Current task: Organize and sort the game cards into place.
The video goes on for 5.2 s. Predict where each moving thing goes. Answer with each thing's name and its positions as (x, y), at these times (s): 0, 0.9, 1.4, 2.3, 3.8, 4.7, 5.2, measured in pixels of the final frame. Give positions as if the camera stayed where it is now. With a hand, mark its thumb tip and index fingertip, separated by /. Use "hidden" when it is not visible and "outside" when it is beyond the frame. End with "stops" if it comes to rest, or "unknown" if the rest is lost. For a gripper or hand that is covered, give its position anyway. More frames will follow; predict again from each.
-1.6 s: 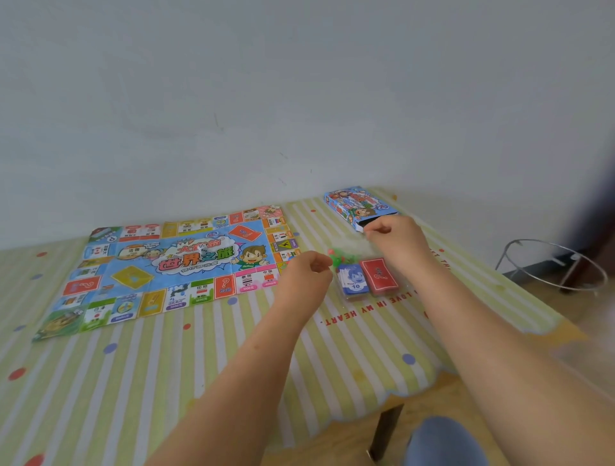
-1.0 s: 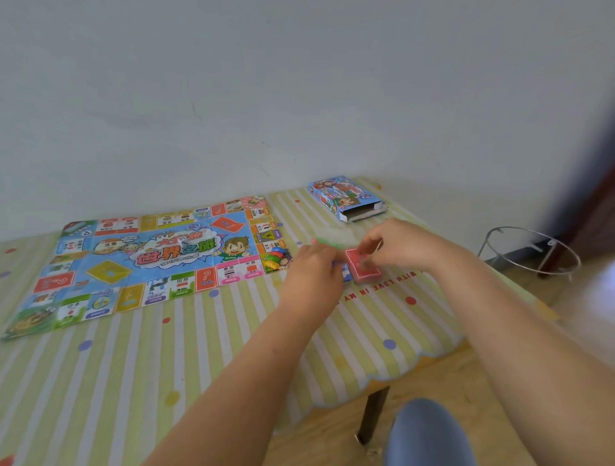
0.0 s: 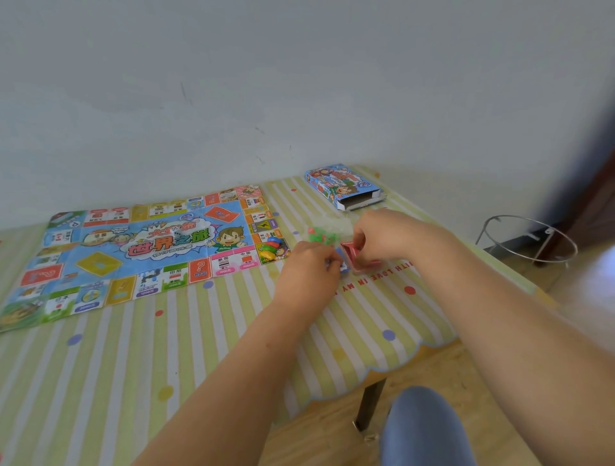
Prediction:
red game card: (357, 256) (355, 221) (318, 224) (308, 220) (318, 250) (317, 237) (310, 235)
red game card: hidden (357, 259) (357, 259) hidden (357, 256) (355, 223) (335, 230)
left hand: (331, 257)/(339, 259) (333, 228)/(339, 233) (291, 219)/(303, 228) (299, 220)/(312, 219) (310, 239)/(321, 247) (309, 231)/(312, 229) (302, 228)/(307, 227)
right hand: (360, 262)/(362, 256) (366, 223)/(353, 225) (322, 235)/(328, 208) (307, 238)/(307, 246) (358, 261)/(366, 256) (351, 228)/(334, 218) (342, 227)/(335, 211)

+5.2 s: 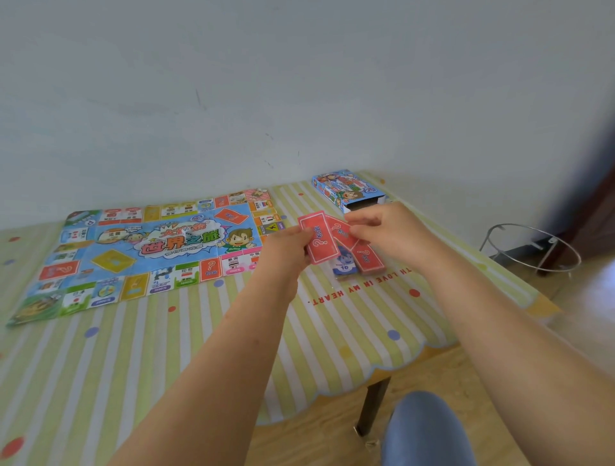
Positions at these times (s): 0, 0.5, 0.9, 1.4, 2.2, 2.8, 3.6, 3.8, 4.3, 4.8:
red game card: (318, 237) (317, 230) (318, 230) (314, 233) (330, 247) (330, 248) (329, 247) (330, 243) (325, 236) (318, 239)
red game card: (342, 233) (339, 221) (331, 225) hidden hidden hidden hidden hidden hidden hidden
red game card: (367, 258) (367, 258) (367, 258) (367, 258) (367, 258) (366, 259) (373, 234) (364, 224) (356, 224) (349, 237)
left hand: (311, 230)/(315, 229) (310, 224)/(318, 223) (308, 228)/(314, 228) (308, 231)/(316, 231) (324, 236)/(333, 238) (323, 238)/(330, 238) (323, 238)/(322, 235) (325, 238)/(325, 235) (321, 233)/(320, 233) (313, 234)/(312, 230)
right hand: (349, 230)/(343, 214) (349, 231)/(343, 220) (339, 232)/(335, 224) (324, 239)/(327, 227) (361, 273)/(365, 257) (364, 264)/(376, 257) (380, 227)/(358, 231) (376, 219)/(353, 214) (355, 223)/(342, 211) (352, 230)/(339, 221)

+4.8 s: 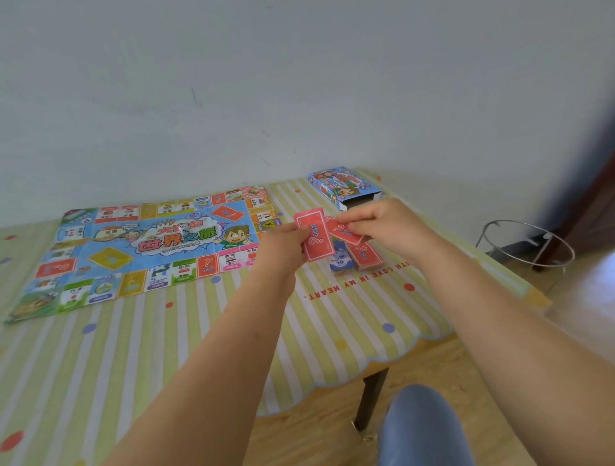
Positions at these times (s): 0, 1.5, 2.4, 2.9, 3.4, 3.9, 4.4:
red game card: (314, 234) (315, 229) (333, 244) (333, 244) (333, 245) (330, 243) (332, 232)
red game card: (364, 255) (364, 255) (364, 255) (359, 249) (358, 245) (367, 227) (355, 223)
left hand: (309, 229)/(308, 226) (307, 225)/(310, 219) (326, 237)/(325, 233) (326, 237)/(324, 234) (326, 238)/(325, 234) (323, 240)/(321, 237) (326, 230)/(327, 229)
right hand: (348, 226)/(335, 217) (349, 227)/(338, 216) (357, 272)/(370, 252) (357, 266)/(372, 254) (372, 240)/(369, 246) (384, 218)/(357, 217) (362, 220)/(340, 210)

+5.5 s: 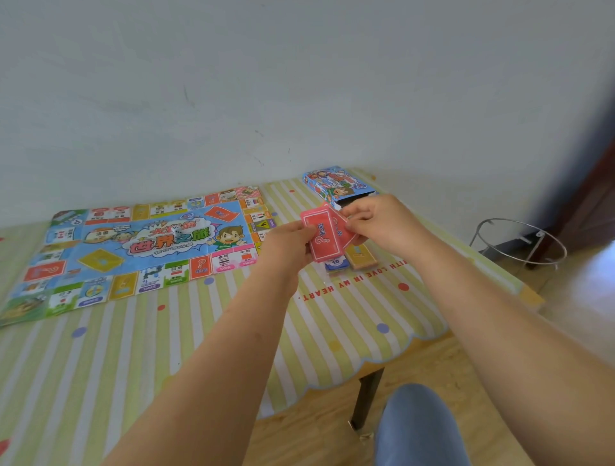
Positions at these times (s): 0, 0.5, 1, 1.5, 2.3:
red game card: (322, 234) (317, 229) (314, 230) (310, 231) (325, 239)
red game card: (342, 228) (334, 216) hidden hidden hidden
left hand: (315, 228)/(315, 224) (309, 225)/(311, 220) (307, 229)/(305, 227) (305, 230)/(305, 227) (318, 237)/(317, 237)
right hand: (352, 224)/(337, 219) (340, 225)/(334, 214) (330, 221)/(319, 215) (321, 230)/(313, 218) (348, 270)/(358, 250)

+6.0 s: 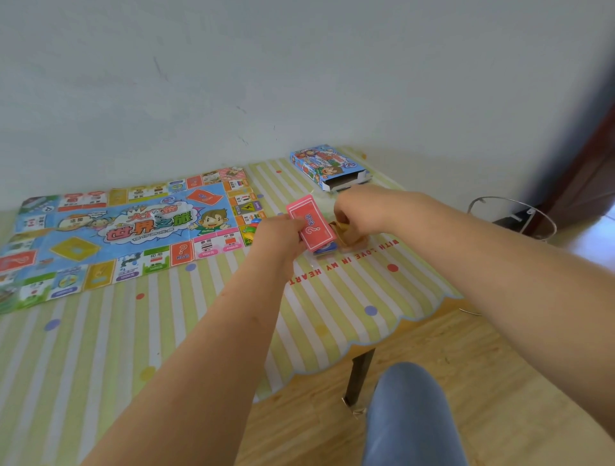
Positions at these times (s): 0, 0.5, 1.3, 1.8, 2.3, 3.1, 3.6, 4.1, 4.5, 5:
red game card: hidden hidden (315, 216) (311, 212) (303, 212) (303, 209) (305, 217) (310, 224) stops
yellow game card: (345, 231) (343, 228) (343, 202) (339, 207) (329, 209) (320, 196) hidden hidden hidden hidden
right hand: (346, 240)/(354, 231) (350, 231)/(356, 226) (348, 207)/(342, 210) (323, 223)/(314, 202) (335, 195)/(323, 186) (324, 199)/(323, 200) (344, 203)/(339, 199) (348, 241)/(349, 226) (346, 247)/(346, 224) (347, 244)/(349, 230)

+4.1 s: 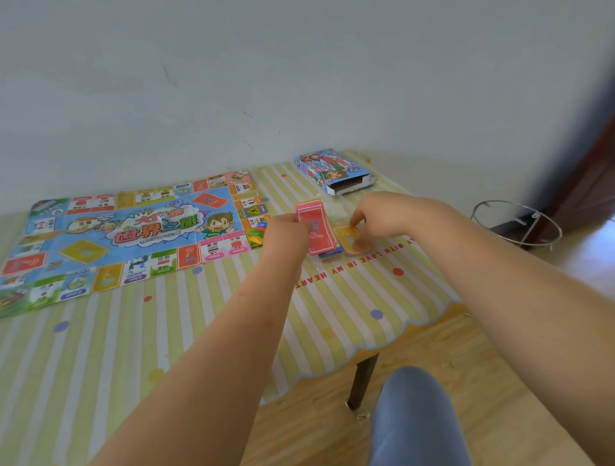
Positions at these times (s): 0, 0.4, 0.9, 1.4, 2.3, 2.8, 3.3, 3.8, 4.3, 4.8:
yellow game card: (350, 239) (350, 239) (349, 238) (346, 233) (339, 205) (330, 205) hidden hidden hidden hidden
left hand: (306, 226)/(314, 225) (305, 226)/(313, 226) (305, 224)/(312, 226) (306, 222)/(314, 222) (308, 219)/(311, 212) (303, 215)/(306, 210) (304, 217)/(302, 212) (313, 227)/(318, 224) stops
right hand: (353, 245)/(354, 230) (351, 250)/(352, 228) (353, 248)/(355, 234) (353, 249)/(343, 218) (338, 208)/(333, 191) (334, 204)/(326, 192) (345, 208)/(337, 205) (353, 247)/(355, 230) (350, 252)/(352, 229) (349, 254)/(355, 235)

